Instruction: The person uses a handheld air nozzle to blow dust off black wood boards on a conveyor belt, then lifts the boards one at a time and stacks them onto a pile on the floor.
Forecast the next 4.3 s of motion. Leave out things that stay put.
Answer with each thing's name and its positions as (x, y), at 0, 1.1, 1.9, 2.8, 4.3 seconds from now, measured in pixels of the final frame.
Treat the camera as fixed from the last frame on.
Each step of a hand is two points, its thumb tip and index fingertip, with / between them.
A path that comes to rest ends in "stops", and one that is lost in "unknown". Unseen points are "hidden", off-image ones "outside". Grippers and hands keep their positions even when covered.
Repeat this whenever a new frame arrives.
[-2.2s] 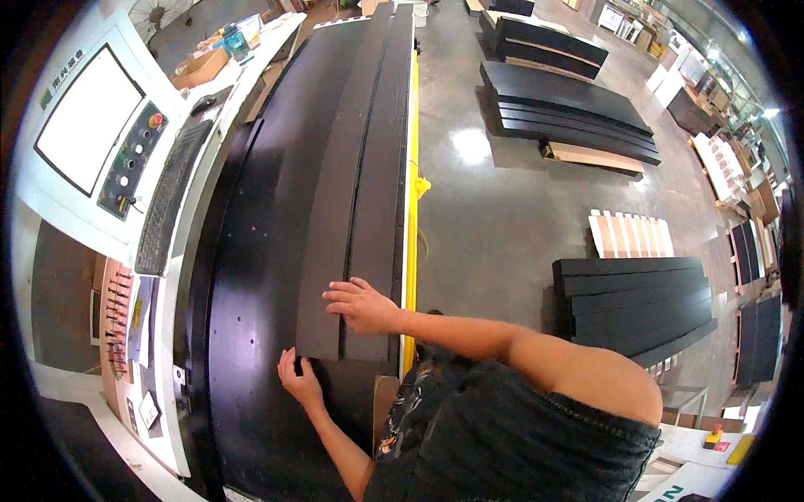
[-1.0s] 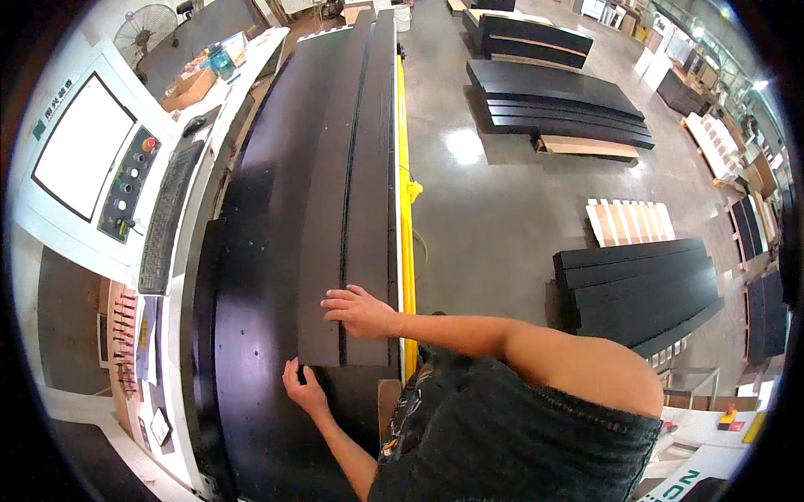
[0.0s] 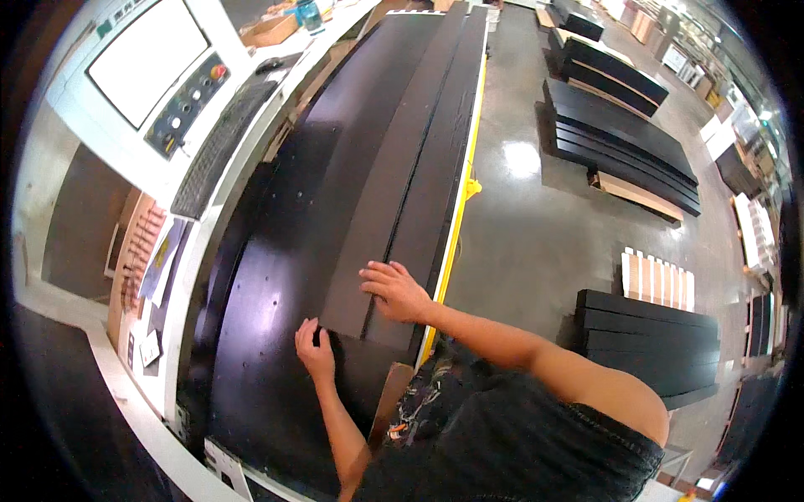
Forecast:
long black wood board: (396, 153) (396, 153) (396, 153) (399, 155) (404, 117)
left hand: (322, 332)/(316, 324) (323, 333)/(319, 326) (323, 332)/(317, 326) (363, 342)/(310, 318) (345, 330)/(290, 291)
right hand: (380, 299)/(363, 289) (379, 301)/(364, 290) (380, 300)/(373, 276) (381, 289)/(376, 271) (434, 118)/(440, 124)

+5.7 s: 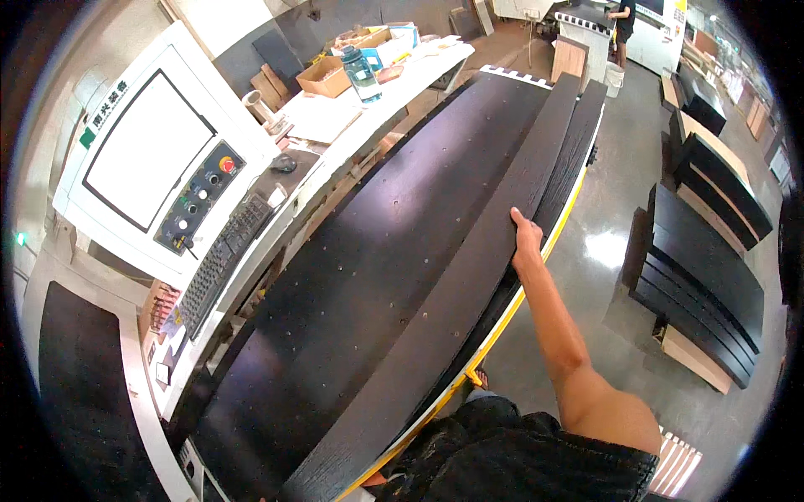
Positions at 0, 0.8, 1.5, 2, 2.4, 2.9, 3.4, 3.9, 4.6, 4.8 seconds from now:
long black wood board: (475, 270) (602, 367) (699, 396) (747, 336) (746, 277) (752, 240) (746, 234) (716, 250) (684, 269) (682, 271)
left hand: (259, 492)/(267, 501) outside (378, 412)/(346, 413) (572, 256)/(519, 271) (596, 186)/(558, 196) (655, 138)/(634, 147) (664, 146)/(650, 152) (637, 202)/(626, 212) (633, 233)/(622, 244) (639, 239)/(632, 242)
right hand: (512, 208)/(509, 214) (644, 283)/(624, 278) (688, 382)/(679, 378) (725, 352)/(719, 349) (727, 312)/(721, 311) (731, 285)/(724, 283) (728, 280)/(722, 277) (700, 270)/(696, 274) (686, 278)/(682, 283) (688, 280)/(683, 285)

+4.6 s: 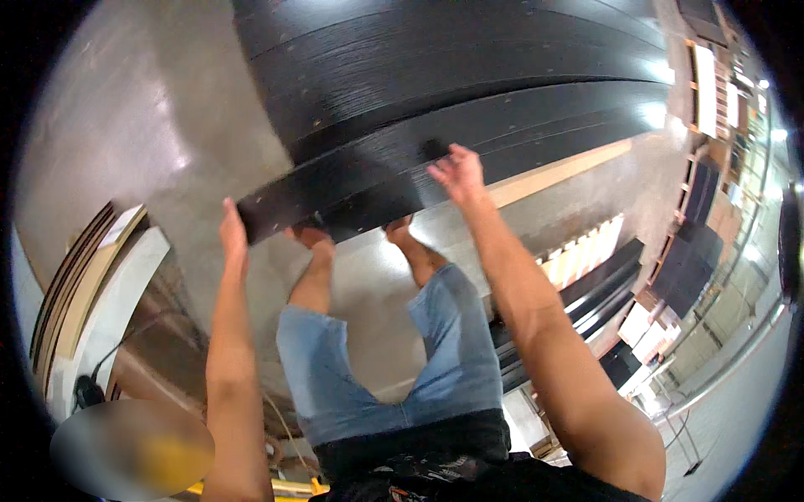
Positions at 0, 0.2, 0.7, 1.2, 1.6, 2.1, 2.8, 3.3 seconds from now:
long black wood board: (433, 141) (429, 131) (439, 119) (446, 119) (451, 117) (456, 119) (568, 137) (568, 137)
left hand: (229, 199)/(240, 210) (250, 189)/(248, 195) (273, 168)/(268, 169) (297, 154)/(289, 155) (304, 152)/(298, 151) (306, 154)/(300, 157) (348, 348)/(345, 346) (366, 467)/(374, 454)
right hand: (453, 145)/(447, 143) (461, 134)/(453, 135) (483, 120)/(473, 122) (474, 123)/(466, 123) (481, 117)/(470, 114) (487, 123)/(476, 119) (415, 306)/(405, 285) (464, 454)/(446, 430)

